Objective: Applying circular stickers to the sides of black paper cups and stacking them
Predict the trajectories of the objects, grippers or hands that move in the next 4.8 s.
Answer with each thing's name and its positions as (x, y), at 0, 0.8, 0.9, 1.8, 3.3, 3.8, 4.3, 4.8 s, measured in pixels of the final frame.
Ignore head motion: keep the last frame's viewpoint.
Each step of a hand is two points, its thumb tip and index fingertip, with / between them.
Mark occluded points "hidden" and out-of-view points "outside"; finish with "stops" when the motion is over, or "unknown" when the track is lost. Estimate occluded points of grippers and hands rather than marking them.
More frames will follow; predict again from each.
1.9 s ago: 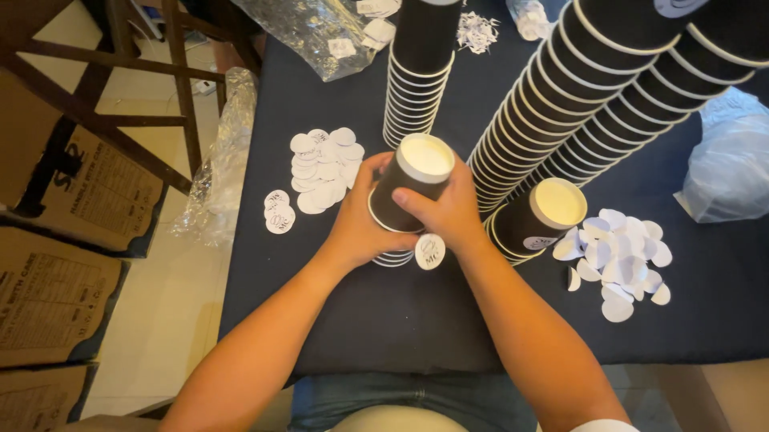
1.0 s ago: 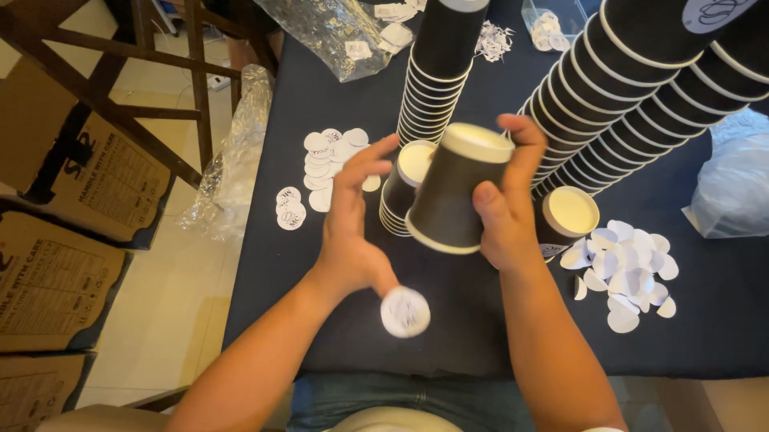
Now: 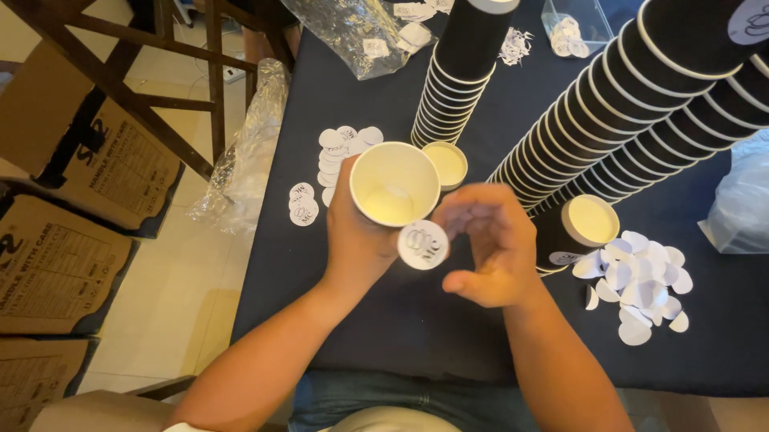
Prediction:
black paper cup: (394, 192) (393, 174) (392, 179) (336, 163) (399, 183) (398, 182) (394, 177) (383, 174)
round white logo sticker: (423, 245) (477, 207) (476, 210) (406, 223) (419, 200) (415, 200) (412, 195) (394, 183)
left hand: (438, 225)/(381, 155) (423, 209)/(367, 145) (401, 208)/(377, 148) (293, 154)/(341, 128) (396, 179)/(408, 161) (429, 189)/(412, 165) (407, 173)/(400, 157) (379, 158)/(391, 142)
right hand: (442, 289)/(449, 194) (480, 198)/(479, 176) (481, 200)/(481, 196) (411, 215)/(413, 219) (430, 199)/(439, 202) (425, 199)/(435, 205) (428, 195)/(426, 197) (456, 200)/(463, 204)

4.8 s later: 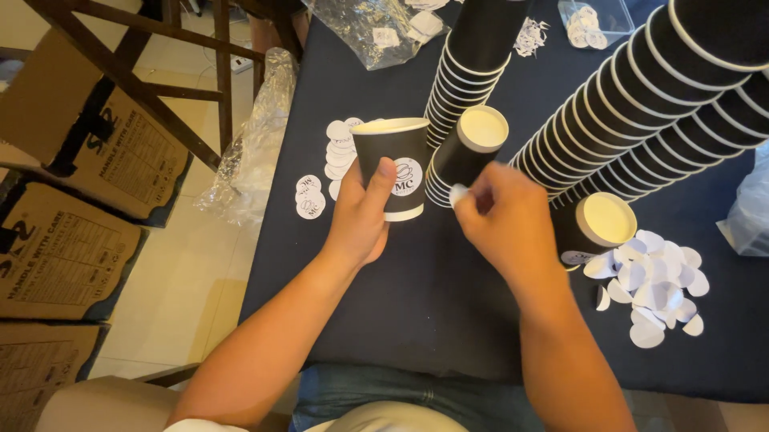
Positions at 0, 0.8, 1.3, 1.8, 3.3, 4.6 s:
black paper cup: (393, 167) (417, 186) (454, 218) (446, 205) (600, 225) (600, 225)
round white logo sticker: (404, 176) (423, 202) (450, 239) (476, 228) (582, 248) (582, 248)
short stack of black paper cups: (465, 155) (465, 155) (465, 155) (465, 155) (452, 182) (466, 166)
white sticker backing paper: (458, 194) (596, 313) stops
left hand: (388, 151)/(402, 134) (398, 178)/(424, 149) (425, 196)/(469, 188) (450, 235)/(443, 168) (458, 235)/(442, 172) (457, 237)/(418, 160)
right hand: (467, 195)/(474, 199) (558, 304)/(552, 297) (471, 223)/(501, 157) (471, 235)/(463, 197) (436, 179)/(448, 141) (436, 178)/(486, 137)

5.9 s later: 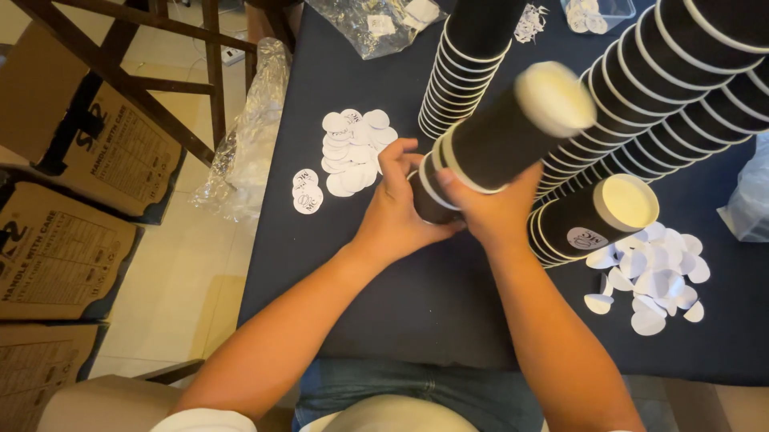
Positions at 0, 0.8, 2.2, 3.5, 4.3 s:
short stack of black paper cups: (493, 146) (498, 168) (517, 133) (449, 168) (452, 158)
left hand: (457, 229)/(413, 149) (437, 264)/(435, 164) (467, 237)/(434, 160) (369, 178)/(362, 144) (420, 204)/(414, 135)
right hand: (434, 166)/(501, 127) (431, 199)/(472, 139) (460, 168)/(521, 117) (437, 172)/(491, 111) (438, 211)/(452, 182)

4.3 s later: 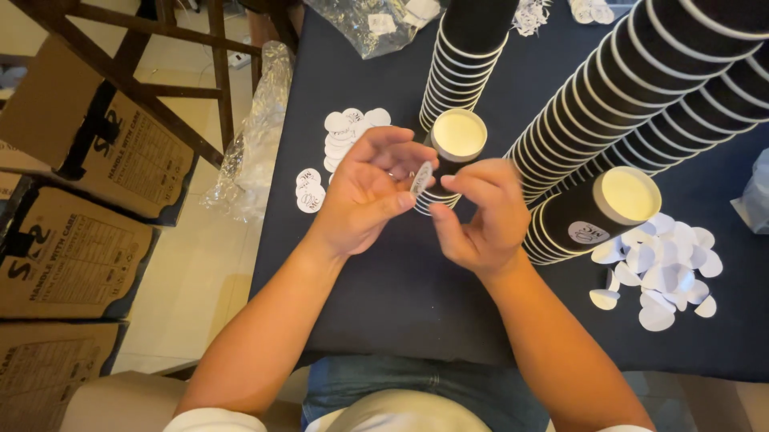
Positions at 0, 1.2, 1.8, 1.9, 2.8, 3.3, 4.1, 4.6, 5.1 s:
round white logo sticker: (422, 180) (436, 172) stops
left hand: (414, 201)/(408, 132) (434, 191)/(420, 170) (434, 187)/(420, 173) (434, 189)/(421, 172) (431, 188)/(420, 173) (432, 188)/(421, 174) (435, 195)/(421, 170) (436, 189)/(427, 167) (431, 190)/(425, 168)
right hand: (432, 208)/(446, 178) (442, 180)/(441, 182) stops

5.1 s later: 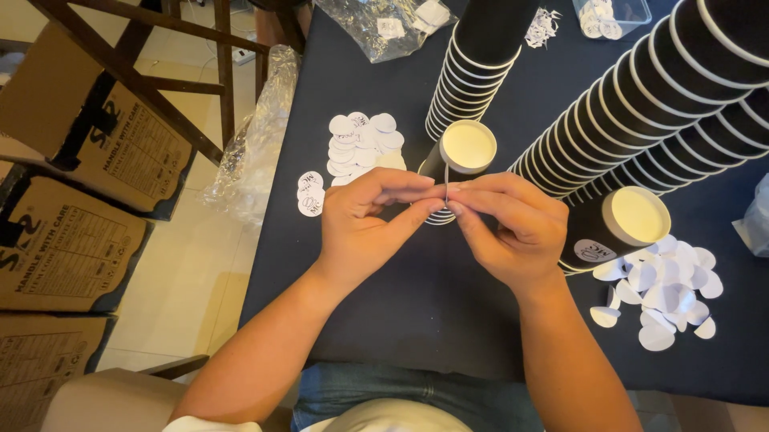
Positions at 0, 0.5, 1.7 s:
right hand: (449, 197)/(450, 195) (450, 196)/(449, 198) (461, 197)/(453, 176)

